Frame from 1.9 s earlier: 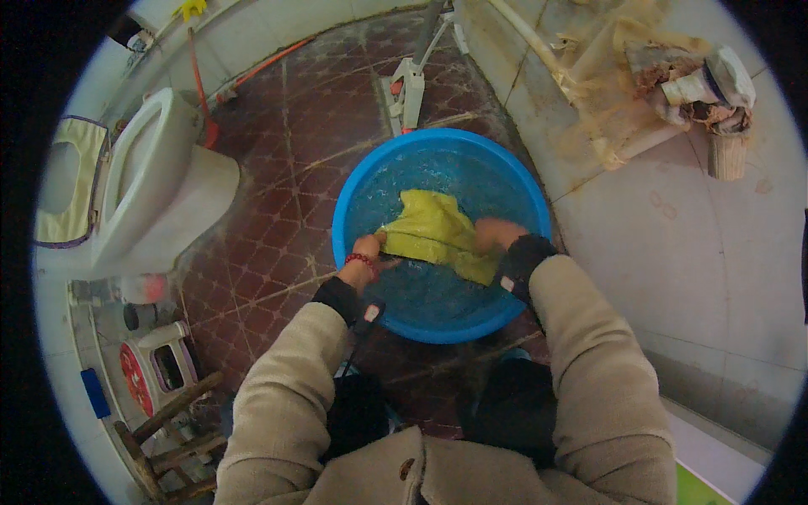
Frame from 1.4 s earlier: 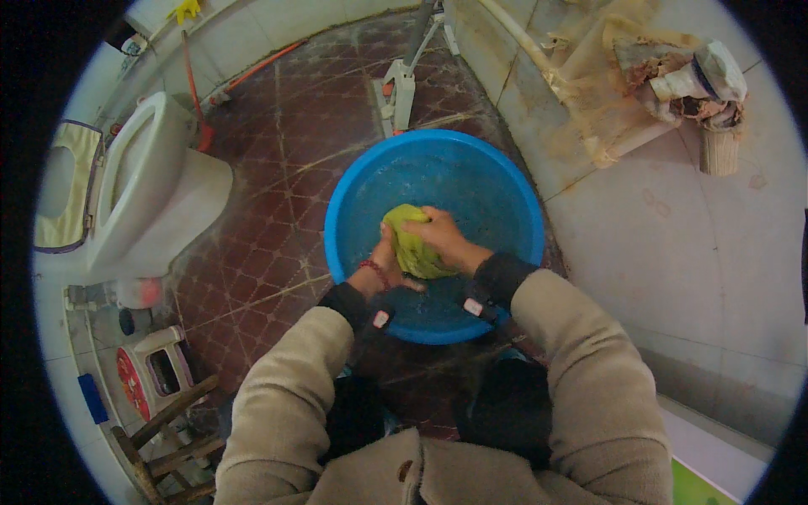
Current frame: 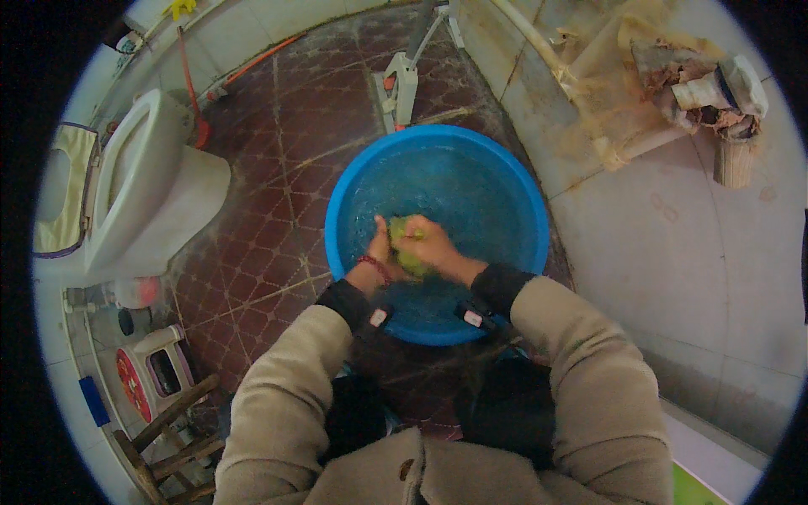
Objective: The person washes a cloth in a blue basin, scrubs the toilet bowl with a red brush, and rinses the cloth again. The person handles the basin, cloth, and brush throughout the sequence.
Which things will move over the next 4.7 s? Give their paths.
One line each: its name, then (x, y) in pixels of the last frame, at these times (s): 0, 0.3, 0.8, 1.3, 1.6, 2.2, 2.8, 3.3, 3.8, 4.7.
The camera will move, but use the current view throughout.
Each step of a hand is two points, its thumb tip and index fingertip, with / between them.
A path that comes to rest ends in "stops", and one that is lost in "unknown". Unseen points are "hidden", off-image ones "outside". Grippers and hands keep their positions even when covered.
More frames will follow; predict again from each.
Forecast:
yellow and navy cloth: (405, 246) (397, 242) (404, 241) (416, 241) (422, 257) (407, 237) (412, 232) (414, 238) (428, 233) (413, 209)
left hand: (376, 217)/(416, 230) (401, 225)/(409, 216) (406, 214)/(417, 219) (407, 251)/(382, 225) (393, 223)/(402, 241) (404, 209)/(416, 213) (407, 259)/(399, 238) (394, 212)/(419, 228) (400, 212)/(397, 222) (392, 201)/(407, 198)
right hand: (395, 244)/(401, 232) (387, 228)/(393, 217) (409, 229)/(419, 228) (443, 254)/(433, 226) (425, 241)/(425, 237) (405, 233)/(414, 229) (448, 262)/(428, 224) (404, 229)/(410, 221) (463, 212)/(465, 193) (407, 197)/(419, 180)

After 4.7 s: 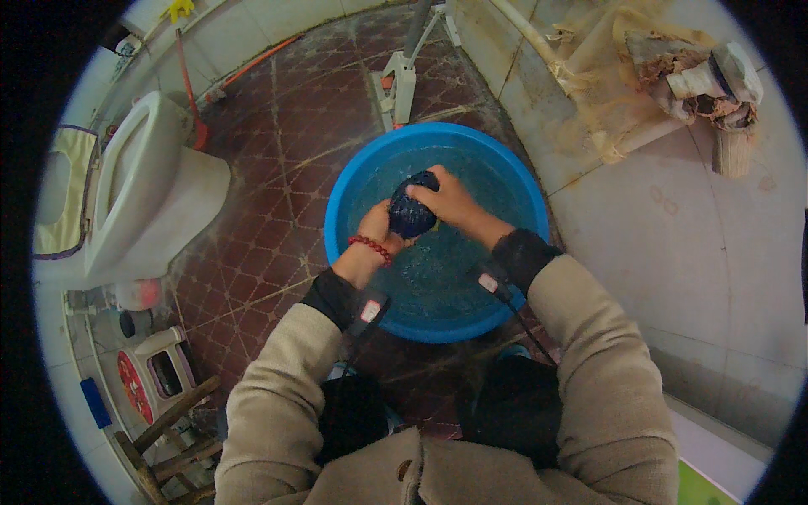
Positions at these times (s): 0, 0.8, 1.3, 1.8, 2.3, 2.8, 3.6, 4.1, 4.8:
yellow and navy cloth: (413, 207) (411, 207) (419, 219) (423, 222) (420, 209) (390, 216) (326, 258) (205, 372) hidden
blue plastic basin: (437, 232) (437, 232) (437, 232) (437, 232) (437, 232) (437, 232) (434, 242) (367, 314) (66, 270)
left hand: (391, 199)/(406, 196) (390, 179)/(416, 186) (432, 222)/(442, 218) (446, 224)/(444, 224) (441, 214)/(436, 203) (404, 233)/(368, 196) (340, 250)/(338, 249) (211, 363)/(217, 351) unknown
right hand: (406, 195)/(418, 177) (404, 177)/(399, 170) (415, 200)/(392, 196) (412, 190)/(408, 203) (408, 181)/(399, 185) (470, 188)/(470, 173) (534, 221)/(540, 219) (546, 243)/(557, 249) (115, 50)/(143, 30)

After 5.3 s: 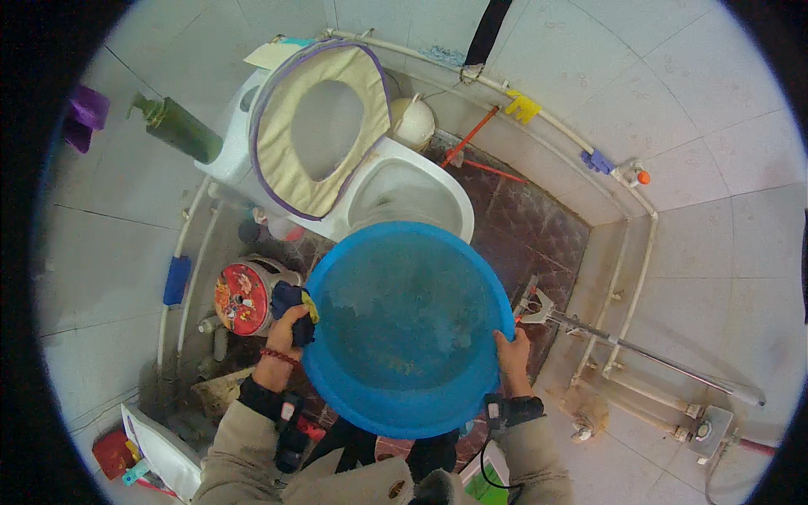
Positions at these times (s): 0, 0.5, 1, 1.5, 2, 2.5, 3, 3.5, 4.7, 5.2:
yellow and navy cloth: (294, 309) (290, 306) (288, 293) (276, 259) (280, 264) (312, 267) (366, 267) (361, 264) (429, 326) (481, 401)
blue plastic basin: (408, 330) (405, 331) (405, 324) (402, 307) (391, 295) (423, 277) (468, 279) (444, 207) (522, 335) (498, 377)
left hand: (305, 309)/(308, 302) (299, 303)/(306, 301) (297, 289)/(303, 287) (283, 252)/(294, 252) (286, 263)/(294, 256) (320, 265)/(328, 263) (377, 262)/(387, 264) (367, 256)/(372, 262) (437, 329)/(438, 325) (485, 405)/(482, 402)
right hand: (498, 334)/(504, 333) (499, 327)/(507, 326) (505, 315)/(512, 311) (507, 294)/(516, 292) (482, 302)/(488, 300) (522, 287)/(527, 284) (566, 244)/(566, 243) (497, 161)/(510, 155) (543, 387)/(549, 382) (486, 418)/(484, 416)

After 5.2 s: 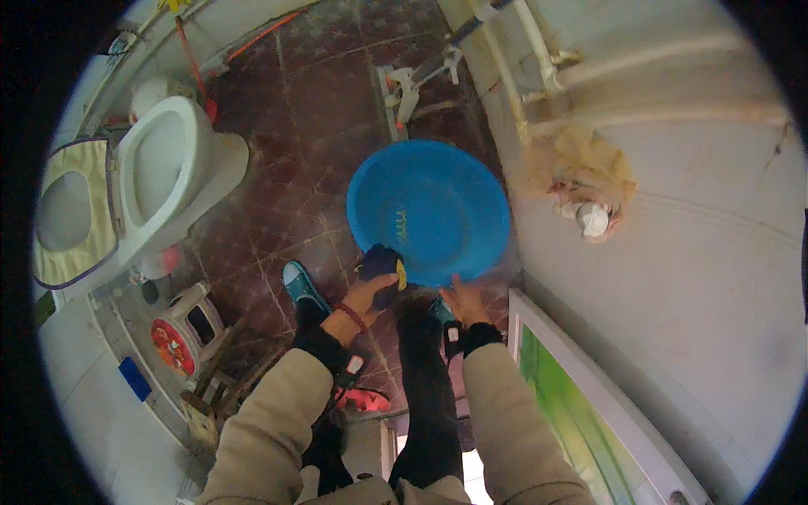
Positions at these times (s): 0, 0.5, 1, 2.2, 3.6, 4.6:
yellow and navy cloth: (381, 271) (407, 266) (422, 282) (432, 270) (432, 256) (479, 307)
blue plastic basin: (428, 213) (452, 227) stops
white faucet knob: (593, 220) (593, 220) (574, 208) (574, 214) (598, 226) (598, 226)
left hand: (388, 275)/(391, 271) (430, 275)/(424, 270) (443, 290)/(438, 289) (450, 295)/(428, 279) (354, 274)/(359, 267) (450, 328)/(457, 303)
right hand: (452, 278)/(452, 275) (566, 244)/(583, 226) (563, 218)/(574, 198) (575, 229)/(572, 202) (546, 304)/(549, 296) (479, 356)/(477, 330)

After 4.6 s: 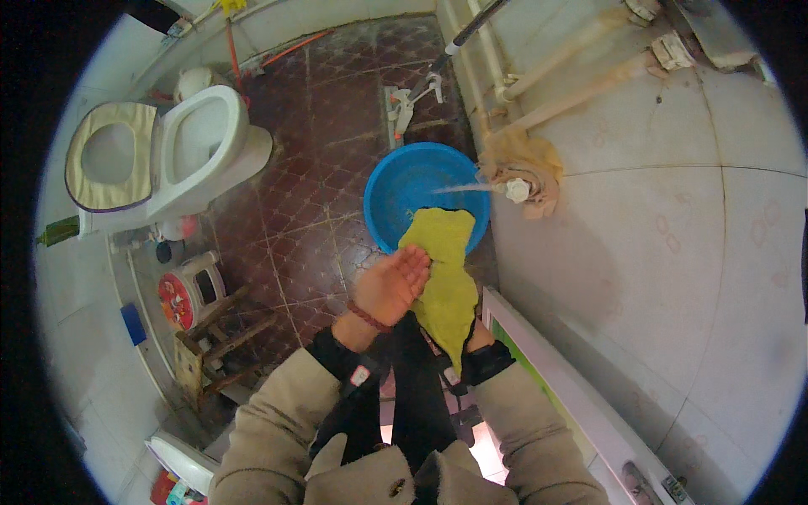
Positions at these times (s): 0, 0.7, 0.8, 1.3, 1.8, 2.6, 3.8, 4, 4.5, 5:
yellow and navy cloth: (442, 278) (424, 302) (426, 303) (443, 284) (441, 279) (434, 218) stops
left hand: (398, 256)/(407, 243) (410, 270)/(410, 245) (418, 279)/(424, 258) (429, 293)/(431, 275) (436, 312)/(420, 273) (380, 297)/(368, 269) (326, 352)/(318, 332) (336, 376)/(326, 357) (339, 449)/(323, 432) (343, 475)/(330, 460)
right hand: (422, 289)/(422, 267) (423, 282)/(416, 266) (423, 283)/(417, 267) (434, 284)/(427, 269) (439, 283)/(430, 269) (460, 236)/(462, 229) (523, 193)/(528, 179) (517, 190)/(525, 181) (515, 182)/(520, 175) (516, 207)/(520, 189)

